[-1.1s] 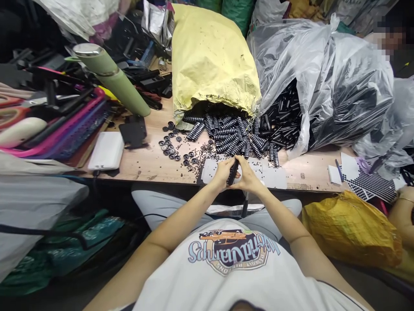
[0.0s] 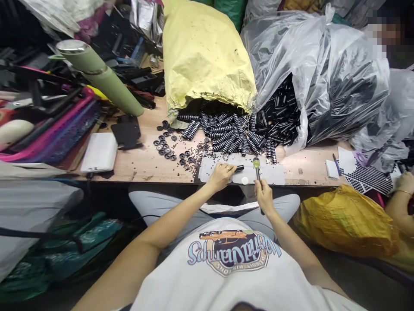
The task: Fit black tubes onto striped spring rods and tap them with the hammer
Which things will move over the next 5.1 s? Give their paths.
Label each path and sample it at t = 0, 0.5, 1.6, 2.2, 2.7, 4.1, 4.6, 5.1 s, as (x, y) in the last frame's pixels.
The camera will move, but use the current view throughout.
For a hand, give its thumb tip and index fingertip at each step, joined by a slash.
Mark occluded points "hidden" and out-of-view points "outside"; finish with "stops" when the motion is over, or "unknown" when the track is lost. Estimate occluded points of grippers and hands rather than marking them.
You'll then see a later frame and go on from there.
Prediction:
small hammer with yellow-green head: (258, 177) (243, 176) (249, 170) (269, 165) (267, 171) (273, 176) stops
striped spring rod: hidden hidden hidden hidden hidden (240, 149) (227, 160) (229, 160)
black tube: hidden hidden hidden hidden hidden (261, 154) (240, 158) (238, 164)
left hand: (231, 173)/(238, 168) (243, 180)/(244, 166) (240, 165)/(239, 162) (242, 165)/(242, 157) (237, 176)/(243, 172) (241, 150)/(244, 146) (238, 159)/(235, 159) (236, 161)/(234, 159)
right hand: (256, 183)/(253, 188) (241, 180)/(240, 184) (254, 175)/(255, 183) (268, 172)/(267, 183) (267, 178)/(265, 187) (260, 153)/(262, 153) (242, 162)/(242, 168) (234, 175)/(237, 150)

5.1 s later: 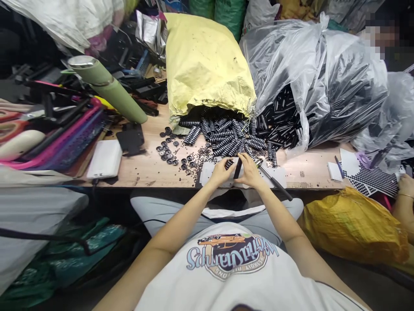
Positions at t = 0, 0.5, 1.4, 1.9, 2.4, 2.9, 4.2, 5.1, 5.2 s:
small hammer with yellow-green head: (272, 180) (272, 180) (272, 180) (272, 180) (272, 180) (266, 170) (269, 181) stops
striped spring rod: (228, 164) (213, 165) (226, 172) (231, 177) (237, 174) (237, 171) hidden hidden hidden
striped spring rod: hidden hidden hidden hidden hidden hidden (188, 137) (228, 170) (228, 171)
left hand: (235, 165)/(234, 162) (215, 160)/(216, 159) (229, 158)/(235, 157) (236, 160)/(237, 166) (241, 175)/(240, 164) (232, 172)/(239, 168) (196, 140)/(194, 139) (241, 162)/(234, 162) (240, 161)/(233, 162)
right hand: (233, 179)/(237, 154) (231, 185)/(239, 159) (230, 190)/(240, 155) (229, 192)/(233, 157) (232, 182)/(238, 160) (267, 176)/(265, 179) (270, 154)/(268, 150) (230, 180)/(237, 148) (229, 176)/(239, 149)

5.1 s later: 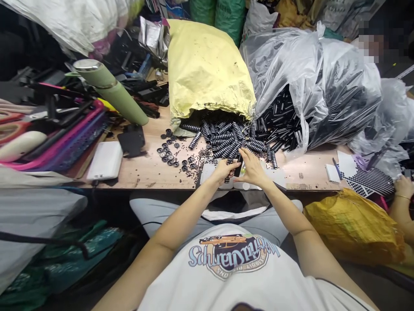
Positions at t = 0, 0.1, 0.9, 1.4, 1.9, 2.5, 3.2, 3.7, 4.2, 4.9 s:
small hammer with yellow-green head: (270, 183) (270, 183) (270, 183) (270, 183) (258, 176) (246, 168) (254, 178) (257, 182) stops
black tube: (239, 165) (239, 165) (236, 173) (237, 174) (237, 170) hidden hidden hidden hidden hidden
striped spring rod: (195, 141) (195, 141) (195, 141) (195, 141) (195, 141) (195, 141) (195, 139) (225, 164) (224, 160) (229, 171)
black tube: hidden hidden hidden hidden hidden hidden hidden hidden (265, 153) (243, 164)
left hand: (242, 163)/(235, 164) (241, 163)/(234, 164) (232, 158)/(238, 159) (238, 160)/(241, 166) (229, 175)/(236, 170) (240, 183)/(238, 169) (194, 146)/(192, 143) (224, 158)/(224, 157) (233, 159)/(231, 156) (234, 156)/(238, 158)
right hand: (231, 181)/(238, 150) (231, 178)/(240, 151) (233, 187)/(237, 157) (231, 189)/(237, 159) (252, 177)/(257, 171) (244, 175)/(243, 179) (262, 168)/(263, 169) (278, 149)/(275, 148) (263, 152)/(260, 152) (234, 178)/(244, 147)

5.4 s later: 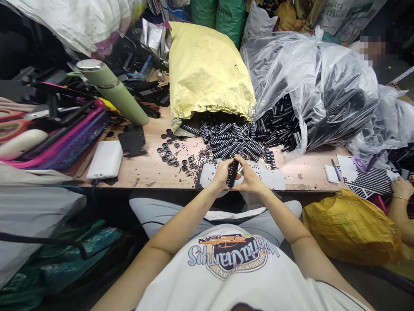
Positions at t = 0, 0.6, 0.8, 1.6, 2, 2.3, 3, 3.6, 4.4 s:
small hammer with yellow-green head: (256, 181) (256, 181) (256, 181) (244, 171) (244, 170) (254, 171) (261, 179) stops
striped spring rod: (191, 130) (191, 130) (191, 130) (191, 130) (191, 130) (191, 125) (210, 146) (229, 169) (231, 175)
black tube: hidden hidden hidden hidden hidden hidden (248, 152) (239, 168) (235, 172)
left hand: (233, 159)/(236, 163) (230, 162)/(233, 163) (231, 174)/(232, 165) (240, 184)/(237, 169) (232, 172)/(234, 170) (201, 137)/(203, 133) unknown
right hand: (228, 189)/(233, 156) (223, 185)/(228, 159) (230, 180)/(233, 161) (244, 179)/(242, 182) (248, 177)/(250, 181) (258, 175)/(260, 178) (250, 151)/(251, 149) (233, 183)/(242, 150) (226, 185)/(235, 159)

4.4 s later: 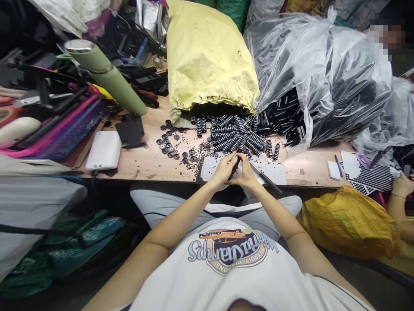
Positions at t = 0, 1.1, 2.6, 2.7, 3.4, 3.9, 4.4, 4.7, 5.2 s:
small hammer with yellow-green head: (266, 179) (226, 176) (264, 180) (264, 180) (264, 180) (264, 180) (264, 180) (264, 180) (263, 169)
striped spring rod: hidden hidden (228, 162) (232, 154) (231, 159) (230, 169) (231, 171) (234, 168) (237, 169)
black tube: hidden hidden (258, 154) (242, 161) (247, 157) (233, 166) (234, 167) (236, 167) (240, 167)
left hand: (238, 160)/(239, 157) (239, 177)/(241, 165) (238, 149)/(235, 152) (245, 156)/(240, 156) (238, 158)/(239, 157) (234, 151)/(238, 153) (236, 153)/(239, 157) (234, 170)/(237, 159) (231, 173)/(239, 167)
right hand: (227, 179)/(236, 153) (231, 179)/(233, 179) (258, 151)/(256, 149) (248, 154)/(250, 155) (243, 160)/(245, 152) (231, 180)/(234, 150) (229, 182)/(234, 152) (232, 177)/(237, 157) (262, 177)/(260, 182)

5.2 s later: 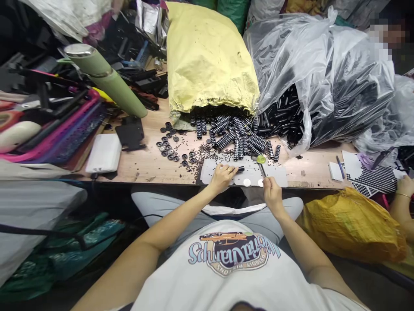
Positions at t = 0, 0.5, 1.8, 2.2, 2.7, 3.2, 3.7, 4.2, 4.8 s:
small hammer with yellow-green head: (263, 172) (233, 178) (274, 181) (274, 181) (274, 181) (274, 181) (274, 181) (274, 181) (271, 178)
striped spring rod: hidden hidden (241, 148) (227, 155) (223, 156) (222, 156) (223, 165) (228, 171) (238, 166)
black tube: hidden hidden (252, 157) (247, 159) (244, 149) (232, 154) (235, 162) (232, 168) (241, 164)
left hand: (231, 174)/(239, 168) (244, 183)/(245, 168) (251, 152)/(246, 152) (234, 157)/(231, 158) (232, 156)/(229, 154) (233, 158)/(229, 158) (227, 151)/(231, 150) (232, 153)/(235, 158) (234, 173)/(240, 165)
right hand: (262, 178)/(260, 184) (236, 184)/(236, 186) (255, 144)/(257, 137) (244, 160)/(242, 154) (243, 149)/(238, 146) (235, 151)/(236, 151) (228, 180)/(237, 144) (226, 186)/(231, 151) (246, 176)/(254, 162)

